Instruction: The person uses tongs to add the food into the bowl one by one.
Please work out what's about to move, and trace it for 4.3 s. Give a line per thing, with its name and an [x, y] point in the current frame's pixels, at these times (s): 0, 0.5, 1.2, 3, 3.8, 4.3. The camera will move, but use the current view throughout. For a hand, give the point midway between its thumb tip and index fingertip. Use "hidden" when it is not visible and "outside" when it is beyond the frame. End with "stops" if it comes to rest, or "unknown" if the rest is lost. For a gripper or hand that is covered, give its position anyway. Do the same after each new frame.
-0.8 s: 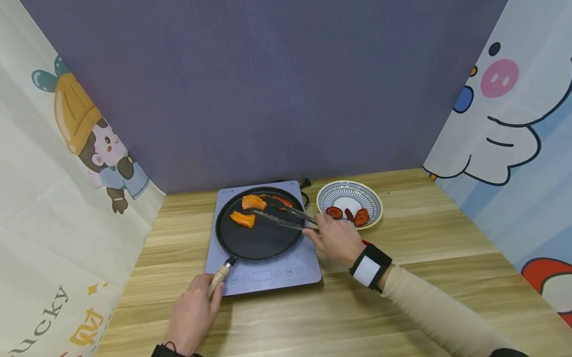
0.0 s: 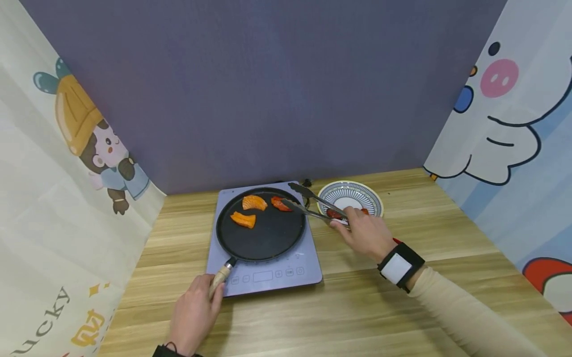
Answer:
metal tongs: [322, 209] [336, 210] [357, 205] [363, 222] [362, 217] [361, 218]
right hand: [343, 223] [356, 224] [377, 220] [382, 233] [378, 229] [378, 228]

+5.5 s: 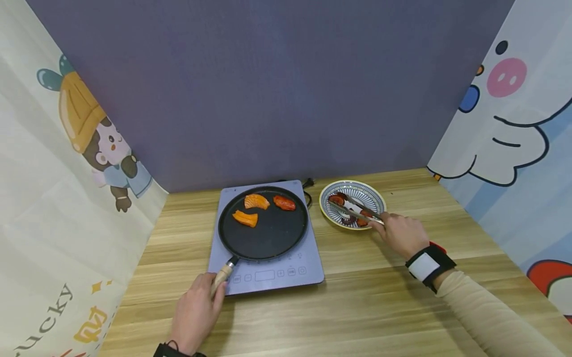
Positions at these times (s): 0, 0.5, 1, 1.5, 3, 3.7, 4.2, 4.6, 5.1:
metal tongs: [365, 213] [358, 210] [345, 213] [332, 219] [315, 225] [315, 225] [315, 224] [319, 223] [330, 223]
round red food slice: [336, 200] [327, 196] [314, 198] [302, 207] [283, 215] stops
right hand: [382, 225] [376, 224] [364, 224] [351, 229] [335, 239] [335, 239] [336, 239] [340, 238] [349, 238]

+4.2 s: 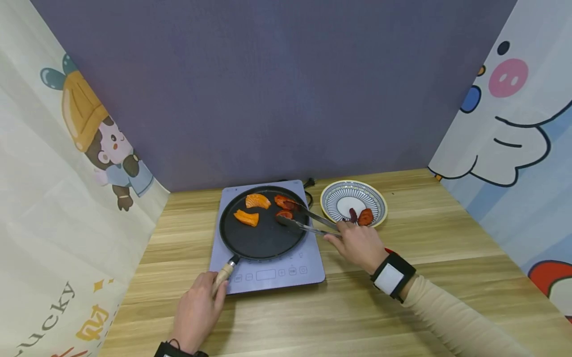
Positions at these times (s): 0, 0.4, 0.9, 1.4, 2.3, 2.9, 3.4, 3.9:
metal tongs: [316, 224] [320, 222] [331, 223] [345, 222] [366, 225] [379, 222] [380, 222] [376, 220]
right hand: [337, 239] [341, 238] [350, 237] [365, 240] [387, 244] [400, 241] [402, 240] [397, 235]

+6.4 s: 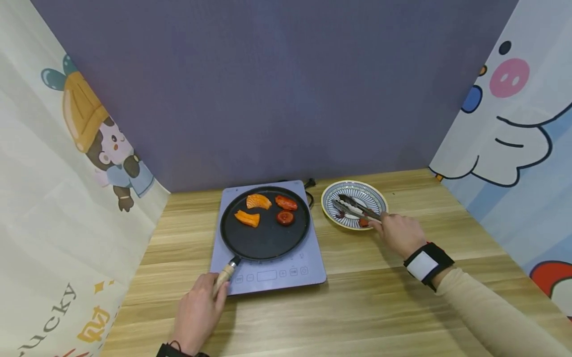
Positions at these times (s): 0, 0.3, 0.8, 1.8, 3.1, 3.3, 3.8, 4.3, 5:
metal tongs: [365, 212] [366, 218] [365, 213] [364, 214] [352, 207] [346, 207] [328, 212] [309, 219] [287, 231]
curved dark red food strip: [341, 211] [341, 211] [339, 208] [340, 205] [321, 196] [314, 197] [295, 203] [273, 211] [254, 228]
right hand: [384, 228] [385, 235] [385, 230] [385, 228] [375, 223] [370, 222] [355, 229] [336, 234] [312, 244]

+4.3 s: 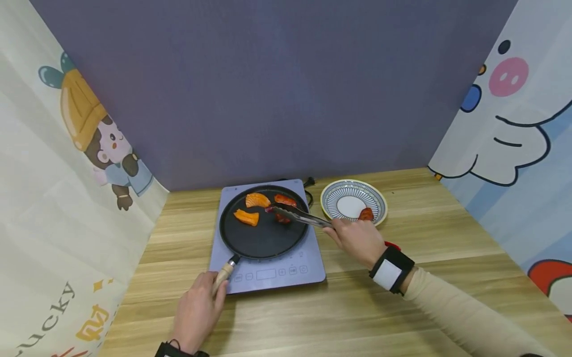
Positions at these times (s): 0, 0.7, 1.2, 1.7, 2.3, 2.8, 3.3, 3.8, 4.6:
metal tongs: [308, 218] [286, 230] [280, 234] [283, 234] [281, 234] [284, 233] [296, 225] [313, 217] [341, 216]
curved dark red food strip: [273, 210] [253, 227] [248, 232] stops
right hand: [335, 233] [311, 243] [304, 246] [308, 248] [305, 247] [308, 245] [317, 238] [336, 231] [360, 231]

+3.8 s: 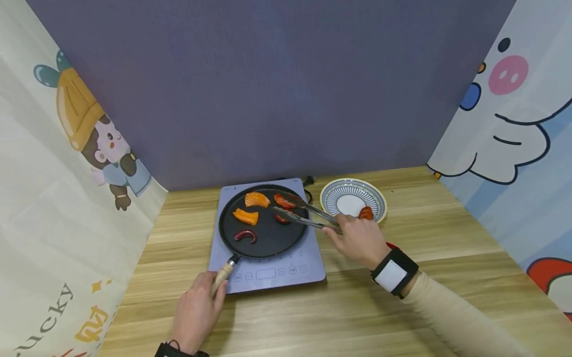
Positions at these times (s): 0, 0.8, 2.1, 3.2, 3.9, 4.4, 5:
metal tongs: [313, 216] [341, 215] [372, 217] [388, 222] [381, 218] stops
right hand: [336, 231] [360, 231] [394, 236] [410, 242] [402, 238] stops

